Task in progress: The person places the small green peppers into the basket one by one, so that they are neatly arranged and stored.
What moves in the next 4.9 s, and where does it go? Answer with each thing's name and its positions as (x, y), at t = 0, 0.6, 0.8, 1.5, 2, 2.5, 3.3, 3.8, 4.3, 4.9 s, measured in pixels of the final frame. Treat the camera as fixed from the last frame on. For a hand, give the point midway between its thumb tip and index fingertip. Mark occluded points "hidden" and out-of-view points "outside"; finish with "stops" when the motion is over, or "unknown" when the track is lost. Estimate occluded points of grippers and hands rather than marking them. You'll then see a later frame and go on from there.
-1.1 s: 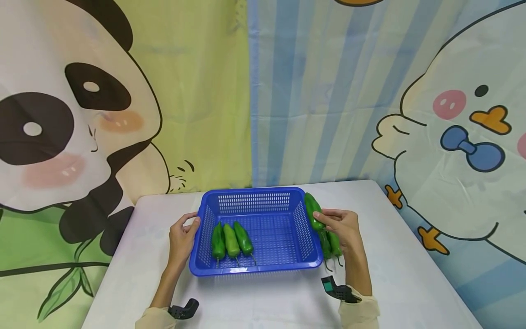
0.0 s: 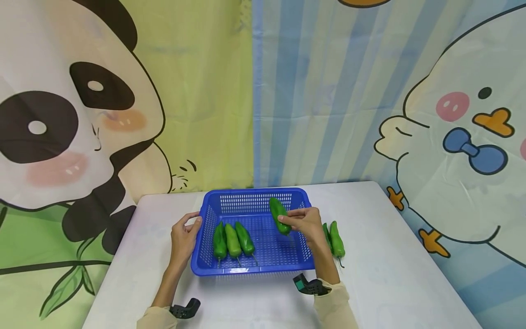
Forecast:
plump dark green pepper: (279, 216) (265, 222) (263, 225) (256, 233) stops
right hand: (281, 217) (266, 224) (264, 226) (258, 230) (256, 233) (257, 232) (270, 227) (285, 217) (302, 214) (325, 218)

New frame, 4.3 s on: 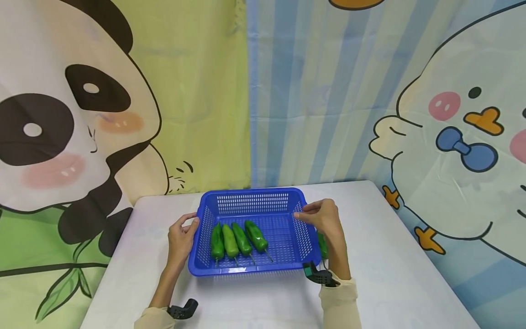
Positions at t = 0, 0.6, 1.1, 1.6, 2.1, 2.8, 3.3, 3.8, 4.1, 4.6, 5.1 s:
light green pepper: (333, 239) (333, 239) (333, 239) (333, 239) (333, 239) (333, 239) (337, 237) (338, 232) (338, 228) (334, 221) (325, 217)
right hand: (298, 214) (321, 217) (334, 228) (336, 237) (335, 241) (334, 241) (337, 240) (340, 234) (340, 229) (336, 222) (328, 218)

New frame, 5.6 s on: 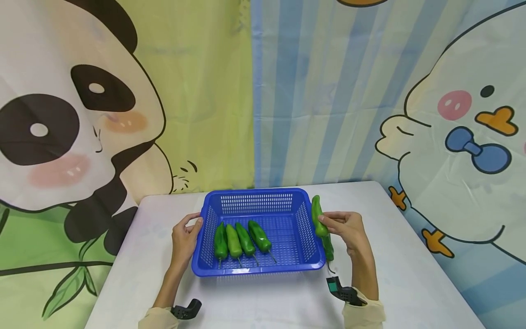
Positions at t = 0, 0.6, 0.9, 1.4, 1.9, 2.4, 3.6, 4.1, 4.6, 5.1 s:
light green pepper: (318, 217) (296, 218) (288, 220) (278, 223) (274, 230) (270, 236) stops
right hand: (320, 218) (297, 219) (289, 222) (278, 224) (274, 234) (270, 238) (296, 221) (320, 217) (331, 230) (329, 241)

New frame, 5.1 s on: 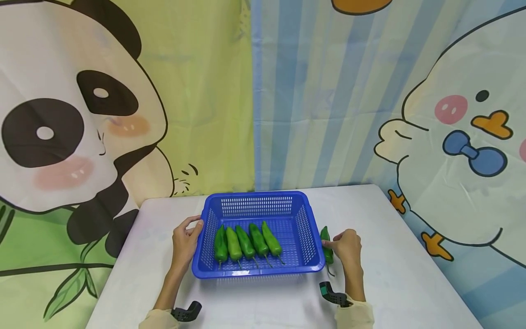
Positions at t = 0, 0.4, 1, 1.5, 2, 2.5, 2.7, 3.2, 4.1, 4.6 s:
slender dark green pepper: (326, 245) (326, 245) (327, 245) (328, 240) (331, 235) (332, 227) (326, 223) (303, 221) (287, 225) (285, 233)
right hand: (329, 243) (327, 246) (327, 246) (329, 241) (333, 235) (333, 227) (327, 223) (303, 221) (286, 225) (284, 236)

